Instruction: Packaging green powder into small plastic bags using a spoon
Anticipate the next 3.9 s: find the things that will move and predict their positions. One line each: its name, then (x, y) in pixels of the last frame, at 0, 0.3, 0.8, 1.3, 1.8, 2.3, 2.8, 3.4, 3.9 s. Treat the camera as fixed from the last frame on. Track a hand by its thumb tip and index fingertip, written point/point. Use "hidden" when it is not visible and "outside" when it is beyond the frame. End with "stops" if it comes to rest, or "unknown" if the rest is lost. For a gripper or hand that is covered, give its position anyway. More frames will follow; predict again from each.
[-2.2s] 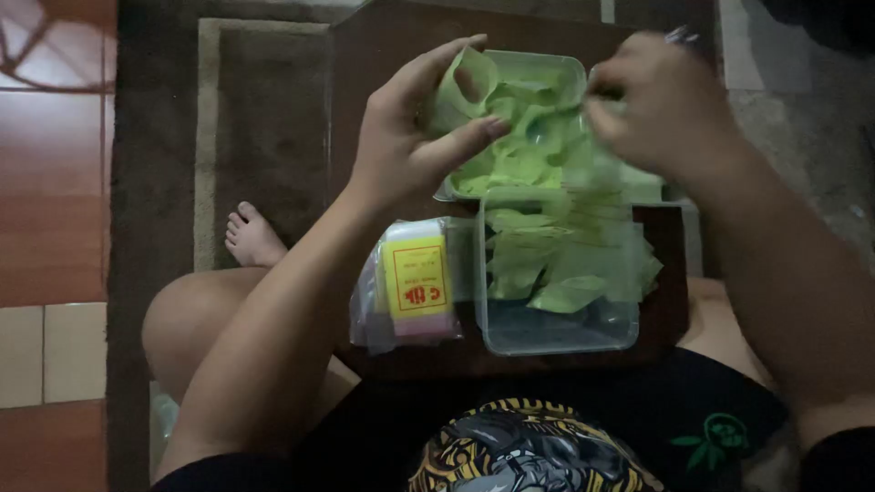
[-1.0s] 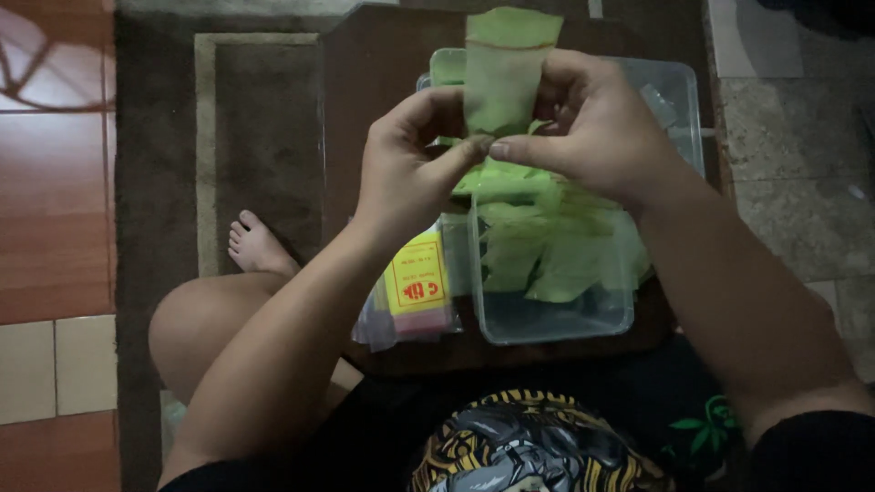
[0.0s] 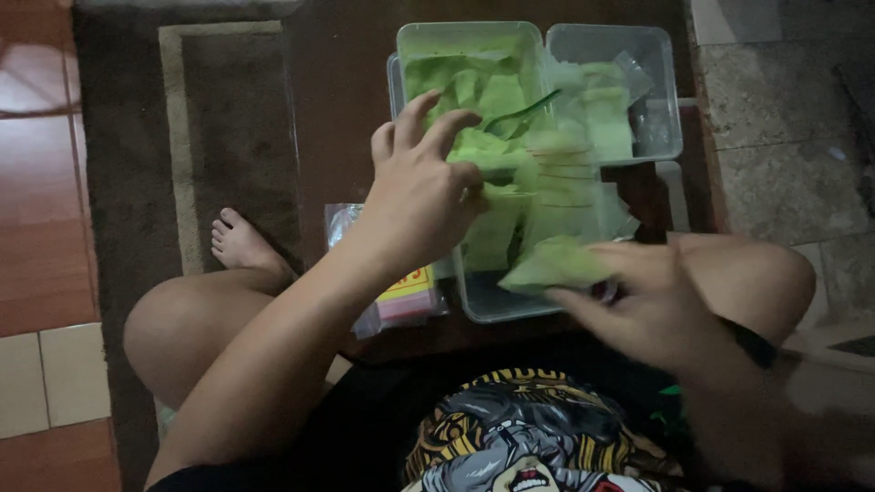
small zip bag of green powder: (550, 267) (498, 282) (504, 258) stops
left hand: (482, 203)/(473, 199) (483, 208)/(470, 194) (498, 270)/(486, 227) (493, 249)/(478, 234) (593, 306)/(632, 199) (552, 218)/(543, 107) (393, 175)/(375, 138) (453, 292)/(413, 85) (466, 321)/(356, 110)
right hand: (553, 297)/(550, 270) (524, 287)/(517, 275) (598, 244)/(604, 162) (603, 257)/(603, 208) (697, 237)/(640, 161) (805, 236)/(718, 119) (622, 215)/(548, 138) (576, 223)/(488, 126) (593, 224)/(545, 136)

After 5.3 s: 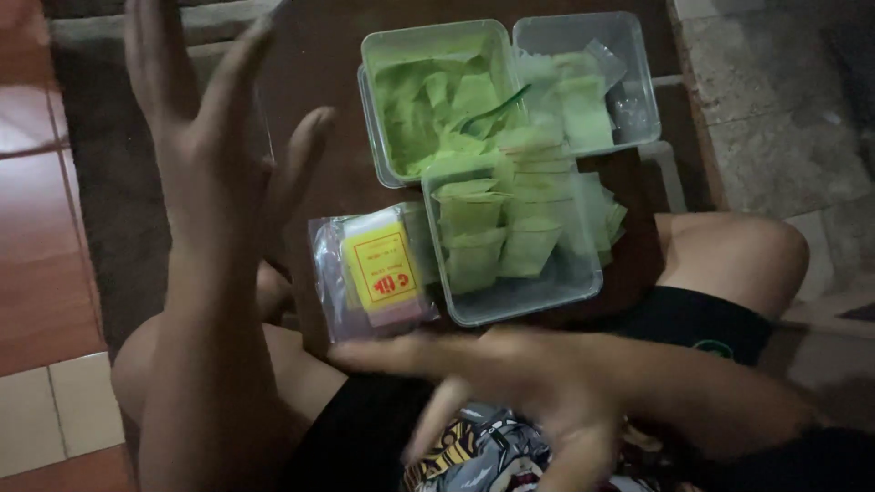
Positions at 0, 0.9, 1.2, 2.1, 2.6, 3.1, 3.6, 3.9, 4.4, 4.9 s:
small zip bag of green powder: (472, 260) (481, 275) (476, 289) (507, 266) stops
small zip bag of green powder: (529, 246) (529, 246) (529, 246) (529, 246) (529, 246) (547, 255) (550, 253) (557, 264) (557, 262) (541, 298)
left hand: (325, 135)/(280, 36) (462, 205)/(459, 163) (495, 250)/(488, 199) (463, 190)/(460, 190) (527, 319)/(502, 270) (475, 267)/(468, 265) (479, 272)/(488, 248) (486, 275)/(497, 250) (487, 270)/(489, 248) (481, 252)/(468, 261)
right hand: (522, 470)/(380, 339) (504, 303)/(481, 298) (492, 302)/(481, 277) (571, 211)/(567, 201) (610, 201)/(608, 196) (558, 245)/(554, 230) (564, 266)/(561, 263) (578, 280)/(562, 270) (573, 273)/(552, 253) (558, 307)/(542, 305)

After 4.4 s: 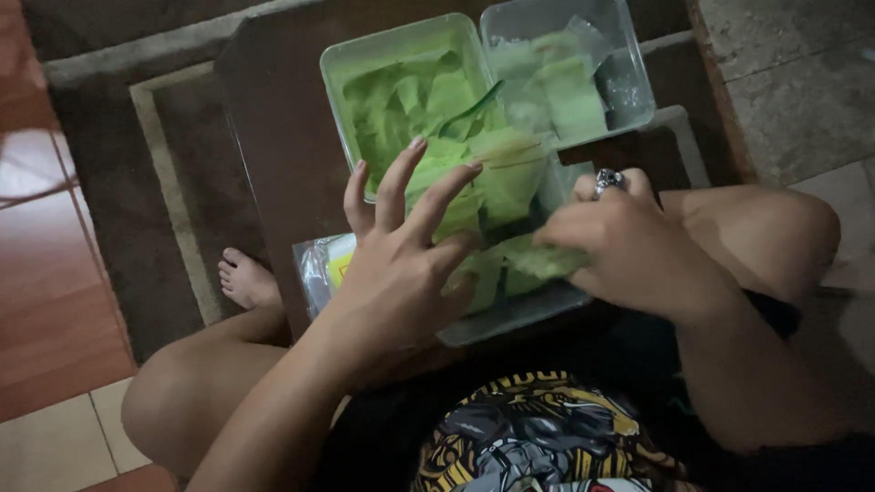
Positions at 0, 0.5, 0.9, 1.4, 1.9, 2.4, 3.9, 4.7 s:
small zip bag of green powder: (544, 260) (522, 308) (476, 307) (460, 273) (465, 287) stops
stack of powder-dusted zip bags: (510, 168) (510, 168) (510, 168) (510, 168) (510, 168) (509, 172) (546, 288) (546, 288)
small clear zip bag with red seal: hidden hidden hidden hidden hidden hidden (567, 167) (544, 184)
left hand: (467, 279)/(465, 256) (457, 262)/(445, 271) (461, 262)/(443, 272) (479, 305)/(464, 253) (458, 290)/(468, 201) (470, 281)/(465, 188) (538, 188)/(552, 153) (532, 190)/(533, 178)
right hand: (565, 267)/(540, 248) (542, 314)/(524, 313) (489, 320)/(486, 313) (500, 332)/(479, 270) (523, 188)/(526, 131) (549, 183)/(540, 137) (562, 202)/(579, 169) (570, 242)/(587, 199)

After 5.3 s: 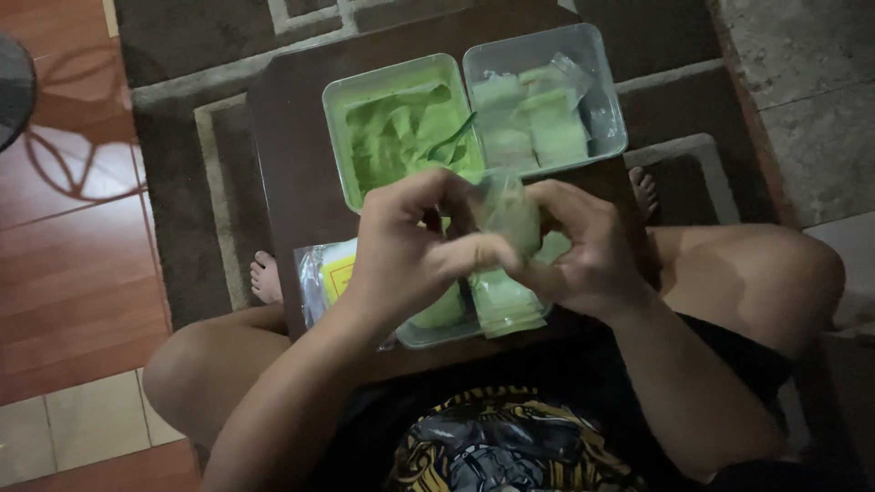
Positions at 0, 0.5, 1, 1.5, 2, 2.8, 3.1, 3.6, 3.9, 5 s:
green plastic spoon: (448, 141) (448, 141) (448, 141) (435, 127) (423, 113) (417, 113) (432, 126) (421, 127) (420, 114) (394, 98)
small clear zip bag with red seal: (509, 219) (485, 244) (318, 146) (260, 124) (279, 135) (328, 134) (338, 131) (341, 159) (336, 153) (333, 139)
left hand: (516, 267)/(460, 224) (495, 268)/(477, 228) (345, 173)/(321, 128) (288, 144)/(264, 101) (316, 156)/(285, 107) (357, 149)/(321, 103) (362, 153)/(326, 103) (364, 169)/(339, 121) (360, 165)/(340, 128) (373, 162)/(325, 101)
right hand: (496, 250)/(508, 213) (469, 282)/(473, 223) (479, 190)/(473, 106) (461, 135)/(472, 131) (435, 98)/(449, 106) (439, 92)/(457, 101) (443, 119)/(457, 122) (436, 115)/(451, 118) (441, 100)/(451, 100) (420, 83)/(428, 96)

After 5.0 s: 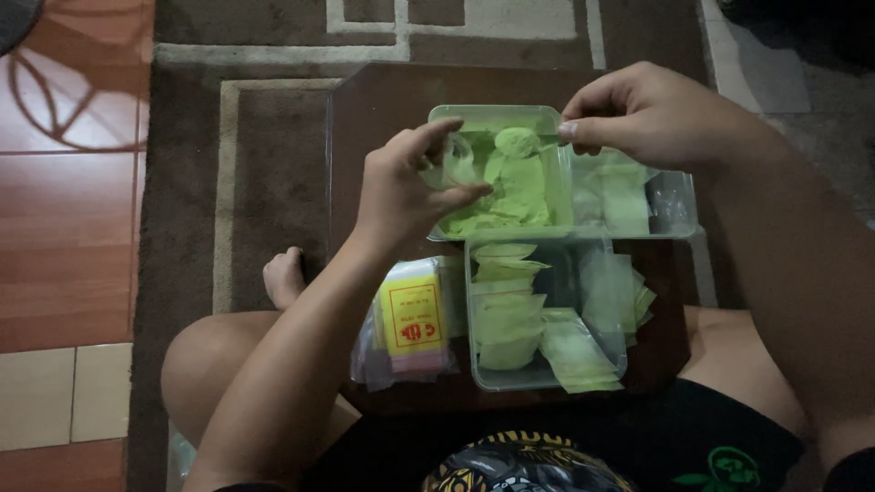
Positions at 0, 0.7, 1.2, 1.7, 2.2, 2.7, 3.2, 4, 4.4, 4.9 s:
green plastic spoon: (533, 139) (501, 142) (474, 146) (504, 120) (510, 165) (503, 160) (499, 140) (504, 158) (500, 159) (496, 160)
small clear zip bag with red seal: (454, 161) (468, 168) (459, 155) (453, 143) (438, 143) (440, 153) (453, 158) (425, 137) (422, 142) (420, 147)
left hand: (485, 192)/(461, 125) (490, 198)/(474, 129) (491, 181)/(465, 121) (486, 168)/(463, 111) (468, 167)/(444, 111) (464, 171)/(444, 138) (477, 185)/(454, 140) (461, 164)/(427, 117) (461, 170)/(421, 119) (447, 174)/(421, 112)
right hand: (561, 133)/(557, 144) (524, 145)/(532, 152) (509, 120)/(511, 139) (541, 106)/(550, 112) (516, 157)/(526, 159) (522, 157)/(524, 159) (523, 124)/(531, 130) (522, 138)/(531, 136) (494, 154)/(516, 159) (532, 165)/(539, 168)

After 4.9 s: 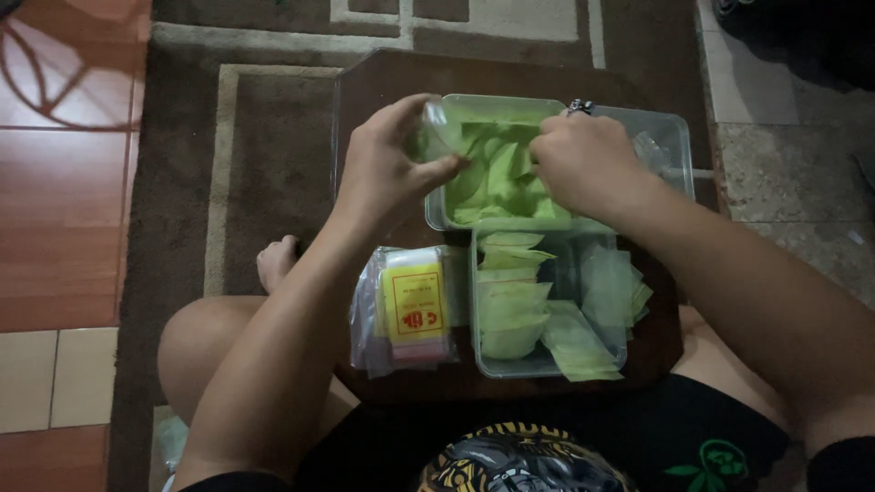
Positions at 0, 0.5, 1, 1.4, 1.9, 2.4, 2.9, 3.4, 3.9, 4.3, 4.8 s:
green plastic spoon: (507, 153) (502, 154) (516, 135) (517, 121) (490, 135) (548, 174) (551, 188) stops
small clear zip bag with red seal: (435, 134) (446, 129) (455, 133) (470, 141) (475, 147) (443, 112) (457, 128) (511, 173) (532, 193) (621, 228) (557, 231)
left hand: (461, 163)/(437, 99) (478, 149)/(461, 102) (476, 154)/(453, 100) (486, 167)/(465, 107) (487, 174)/(475, 111) (467, 140)/(457, 73) (453, 163)/(458, 80) (513, 193)/(491, 117) (513, 195)/(493, 145) (523, 218)/(521, 189) (520, 216)/(515, 193)
right hand: (541, 159)/(547, 163) (512, 149)/(524, 155) (534, 131)/(535, 138) (552, 103)/(549, 115) (511, 104)/(522, 119) (558, 151)/(566, 150) (552, 162)/(558, 142) (487, 231)/(488, 160) (514, 226)/(509, 198) (616, 238)/(625, 225) (578, 250)/(579, 241)

